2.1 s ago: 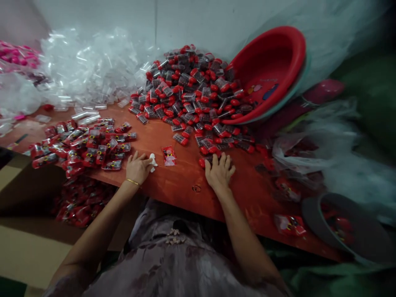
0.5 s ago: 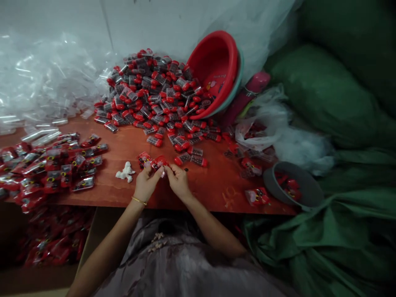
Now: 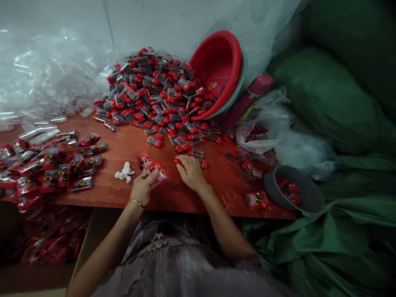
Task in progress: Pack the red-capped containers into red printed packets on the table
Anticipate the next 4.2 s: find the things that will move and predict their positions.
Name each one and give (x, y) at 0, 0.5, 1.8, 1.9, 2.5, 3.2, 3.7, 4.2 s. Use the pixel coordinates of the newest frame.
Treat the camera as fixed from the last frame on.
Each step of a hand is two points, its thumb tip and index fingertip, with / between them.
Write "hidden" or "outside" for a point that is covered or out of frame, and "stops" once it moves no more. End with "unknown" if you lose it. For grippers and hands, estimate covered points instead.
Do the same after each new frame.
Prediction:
red printed packet: (157, 170) (158, 172) (162, 174) (161, 174) (162, 168) (162, 162) (168, 161) (166, 163)
red-capped container: (182, 161) (181, 165) (180, 185) (180, 185) (176, 184) (173, 183) (176, 176) (176, 177)
left hand: (161, 170)/(156, 172) (160, 171)/(158, 173) (164, 170)/(162, 176) (164, 170)/(162, 175) (172, 174)/(172, 176) (170, 171)/(171, 172) (169, 171)/(174, 174) (164, 167)/(168, 173)
right hand: (178, 166)/(174, 161) (182, 171)/(181, 162) (180, 192)/(178, 181) (180, 191)/(178, 179) (173, 187)/(174, 177) (169, 188)/(171, 175) (172, 182)/(174, 170) (173, 183)/(176, 170)

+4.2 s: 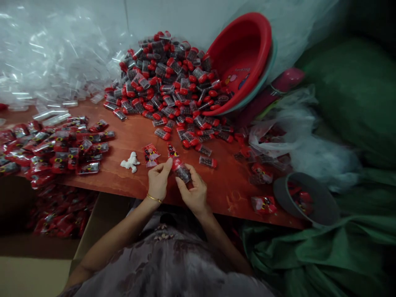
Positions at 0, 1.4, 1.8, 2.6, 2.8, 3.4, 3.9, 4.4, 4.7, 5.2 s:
red printed packet: (174, 156) (184, 161) (188, 165) stops
red-capped container: (181, 172) (184, 164) (187, 167) stops
left hand: (171, 160)/(175, 166) (185, 168)/(187, 164) (185, 174)/(188, 163) (176, 169)/(179, 162) (175, 168)/(178, 165) (175, 167)/(178, 168) (180, 170)/(184, 165) (179, 172)/(184, 166) (178, 173)/(180, 159) (181, 171)/(183, 165)
right hand: (178, 177)/(183, 165) (188, 171)/(188, 160) (184, 170)/(184, 167) (180, 173)/(180, 169) (180, 173)/(180, 170) (180, 172)/(179, 168) (181, 171)/(180, 168) (179, 170)/(180, 167) (178, 168)/(181, 168) (177, 175)/(181, 172)

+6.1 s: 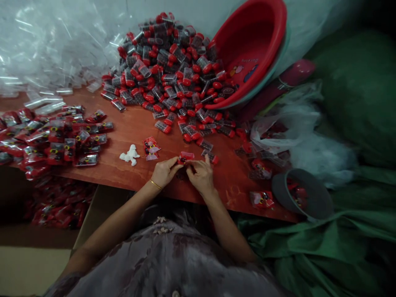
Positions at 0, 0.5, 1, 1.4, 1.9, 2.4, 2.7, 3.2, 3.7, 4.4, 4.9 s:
right hand: (189, 165)/(186, 166) (178, 165)/(182, 164) (178, 166)/(183, 165) (179, 165)/(181, 163) (190, 160)/(188, 162) (189, 162)/(188, 163) (187, 160)/(185, 158) (189, 161)/(185, 160) (190, 160)/(188, 162) (189, 159)/(185, 162) (185, 161)/(183, 165)

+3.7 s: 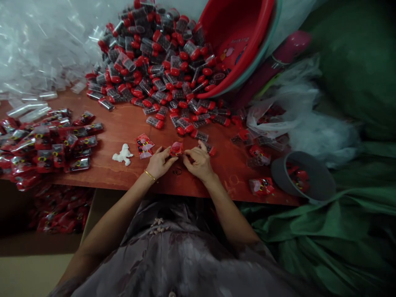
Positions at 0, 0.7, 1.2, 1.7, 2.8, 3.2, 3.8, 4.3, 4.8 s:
red printed packet: (176, 148) (174, 149) (174, 151) (174, 150) (167, 159) (163, 154) (171, 150) (152, 156) (152, 156)
red-capped container: (175, 152) (174, 153) (174, 153) (175, 152) (167, 170) (157, 171) (164, 170) (160, 161) (164, 170)
left hand: (176, 158)/(178, 156) (177, 156)/(178, 152) (177, 157)/(178, 155) (175, 158)/(177, 153) (168, 177)/(170, 182) (163, 178)/(164, 178) (166, 176)/(167, 176) (166, 167)/(168, 167) (171, 175)/(173, 178)
right hand: (184, 154)/(182, 157) (183, 153)/(180, 157) (180, 156)/(178, 160) (173, 157)/(173, 152) (178, 144)/(177, 154) (166, 147)/(169, 153) (173, 146)/(169, 146) (170, 143)/(163, 139) (161, 167)/(158, 168)

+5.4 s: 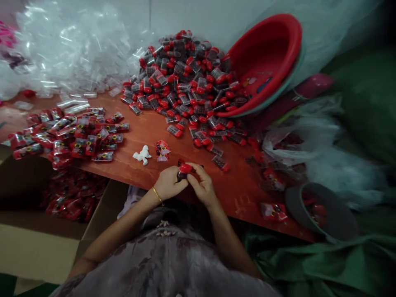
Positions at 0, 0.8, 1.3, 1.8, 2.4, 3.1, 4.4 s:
red printed packet: (181, 163) (186, 186) (182, 172) (180, 170) (182, 165) (181, 163) (180, 167)
red-capped container: (184, 172) (207, 169) (207, 169) (207, 173) (201, 177) (196, 178) (184, 172)
left hand: (186, 179)/(186, 179) (181, 189)/(176, 194) (186, 173)/(183, 173) (179, 164)/(177, 170) (181, 162)/(178, 167) (180, 160)/(178, 163) (190, 174)/(189, 176)
right hand: (187, 175)/(183, 167) (188, 180)/(183, 180) (188, 171)/(183, 172) (214, 174)/(205, 168) (199, 183)/(201, 181) (193, 181)/(195, 182) (187, 180)/(185, 175)

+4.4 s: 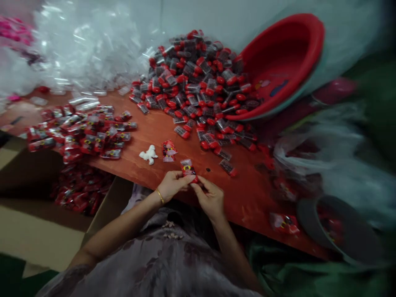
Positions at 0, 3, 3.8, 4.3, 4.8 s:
pile of filled red packets: (84, 132) (60, 130) (80, 189) stops
left hand: (197, 177)/(195, 179) (73, 112)/(67, 110) (64, 179)/(63, 174) (86, 157)/(91, 141) (101, 158)/(101, 143)
right hand: (193, 183)/(191, 177) (128, 115)/(132, 104) (147, 117)/(146, 111) (159, 112)/(160, 98) (175, 130)/(175, 121)

